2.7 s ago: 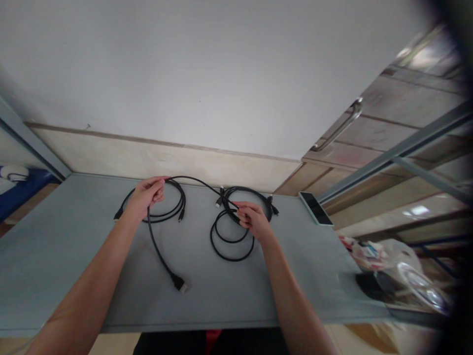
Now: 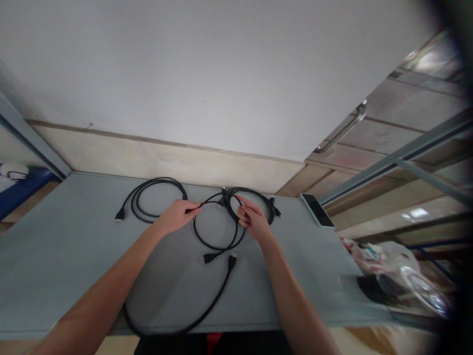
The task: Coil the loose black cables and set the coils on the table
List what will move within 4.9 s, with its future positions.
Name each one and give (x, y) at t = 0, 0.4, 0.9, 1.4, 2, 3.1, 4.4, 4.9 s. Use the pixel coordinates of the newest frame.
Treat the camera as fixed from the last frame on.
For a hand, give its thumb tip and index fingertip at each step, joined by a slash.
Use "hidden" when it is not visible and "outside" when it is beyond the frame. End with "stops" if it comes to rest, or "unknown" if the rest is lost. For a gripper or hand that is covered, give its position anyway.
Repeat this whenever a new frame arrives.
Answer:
black HDMI cable: (214, 237) (213, 240) (206, 242) (206, 240) (211, 244) (206, 234) (205, 236) (206, 243)
left hand: (201, 209)/(205, 208) (202, 204)/(208, 196) (180, 190)/(182, 190) (177, 192)/(179, 190) (200, 203)/(205, 201) (193, 200)/(197, 188) unknown
right hand: (241, 206)/(236, 197) (238, 208)/(231, 201) (244, 207)/(240, 201) (252, 204)/(249, 198) (233, 214)/(227, 208) (233, 207)/(233, 196) (262, 200)/(260, 197) (258, 205)/(254, 204)

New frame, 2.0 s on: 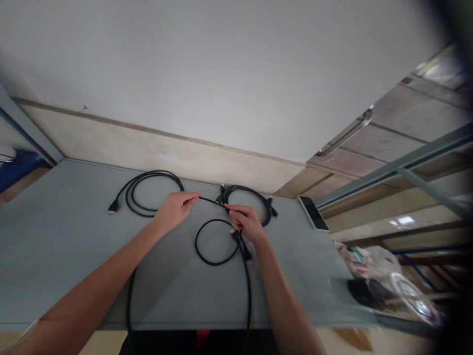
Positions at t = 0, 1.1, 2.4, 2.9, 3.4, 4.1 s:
black HDMI cable: (207, 242) (202, 231) (200, 233) (202, 239) (205, 240) (202, 230)
left hand: (198, 199)/(203, 197) (191, 196)/(196, 183) unknown
right hand: (231, 212)/(226, 206) (232, 205)/(232, 194) (262, 200)/(259, 197) (256, 205)/(253, 203) (242, 208)/(237, 203) (251, 208)/(246, 204)

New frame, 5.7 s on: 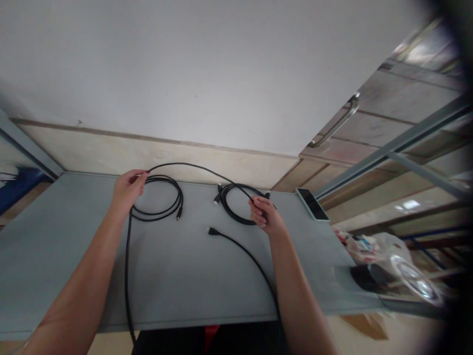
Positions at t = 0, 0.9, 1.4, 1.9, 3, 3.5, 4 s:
black HDMI cable: (198, 227) (199, 229) (205, 225) (207, 229) (212, 247) (208, 262) (208, 250)
left hand: (150, 176)/(150, 173) (165, 182)/(166, 186) (193, 207)/(198, 212) (192, 194)/(195, 200) (205, 209)/(207, 217) (212, 218)/(209, 229) (200, 210)/(199, 219)
right hand: (253, 201)/(250, 202) (254, 197)/(252, 200) (248, 200)/(247, 211) (224, 213)/(216, 224) (223, 208)/(223, 209) (212, 219)/(211, 227) (223, 210)/(226, 218)

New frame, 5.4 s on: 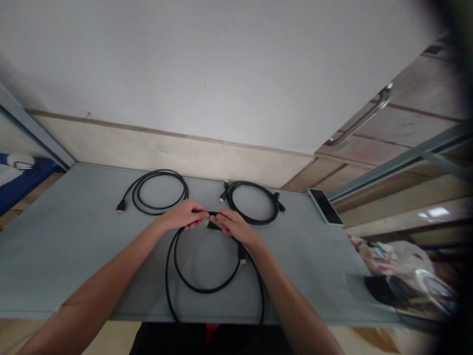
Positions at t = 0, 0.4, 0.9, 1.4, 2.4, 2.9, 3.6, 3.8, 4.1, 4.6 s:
black HDMI cable: (211, 258) (214, 256) (212, 264) (214, 248) (212, 247) (216, 229) (214, 248) (214, 252) (218, 245) (216, 247)
left hand: (210, 216)/(206, 224) (204, 208)/(202, 214) (208, 212)/(206, 219) (208, 210)/(208, 215) (209, 208)/(210, 214) (203, 203)/(201, 211) (208, 213)/(212, 216) (208, 215)/(213, 213) (201, 214)/(197, 210) (195, 219)/(193, 219)
right hand: (217, 216)/(216, 223) (239, 199)/(237, 205) (223, 212)/(220, 217) (240, 198)/(240, 208) (228, 204)/(227, 213) (248, 194)/(244, 202) (221, 216)/(218, 213) (221, 215)/(217, 219) (229, 208)/(227, 214) (227, 212)/(223, 210)

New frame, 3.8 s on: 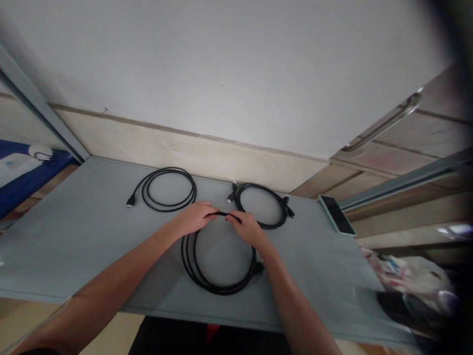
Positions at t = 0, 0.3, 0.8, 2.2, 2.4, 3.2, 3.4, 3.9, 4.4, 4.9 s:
black HDMI cable: (220, 253) (225, 246) (223, 248) (221, 245) (215, 254) (173, 197) (168, 186) stops
left hand: (216, 215)/(221, 214) (209, 214)/(205, 209) (203, 219)/(201, 218) (189, 217)/(182, 232) (177, 225)/(181, 239) (146, 184)/(152, 186) (143, 177)/(144, 181) (141, 181)/(143, 186) unknown
right hand: (229, 216)/(225, 219) (237, 210)/(235, 215) (235, 213)/(231, 211) (248, 247)/(238, 251) (257, 251)/(242, 251) (204, 192)/(200, 196) (197, 185)/(195, 186) (192, 181)/(197, 182) (196, 194)/(195, 187) (198, 184)/(194, 180)

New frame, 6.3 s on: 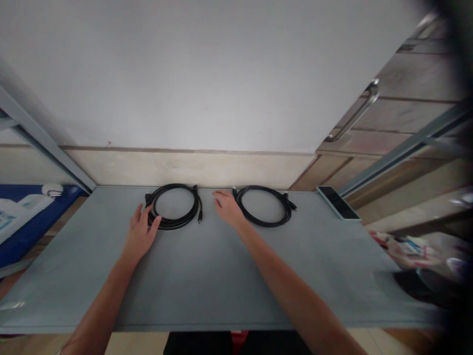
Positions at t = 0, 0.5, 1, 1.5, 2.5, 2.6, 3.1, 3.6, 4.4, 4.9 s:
black HDMI cable: (264, 205) (263, 205) (264, 207) (271, 207) (249, 245) (242, 252) (240, 256) (244, 248) (247, 251) (223, 257)
left hand: (159, 218)/(153, 206) (231, 223)/(231, 229) (241, 230)/(241, 238) (223, 211)/(230, 216) (223, 212)/(225, 201) (224, 214)/(226, 202) (220, 224)/(225, 222) (194, 221)/(202, 217) (217, 232)/(222, 234) (222, 210)/(222, 215)
right hand: (216, 198)/(211, 193) (255, 190)/(250, 189) (256, 185)/(252, 184) (271, 167)/(262, 164) (235, 208)/(230, 208) (232, 211)/(225, 209) (246, 217)/(240, 215) (257, 209)/(251, 207) (257, 213)/(251, 212) (231, 215)/(225, 212)

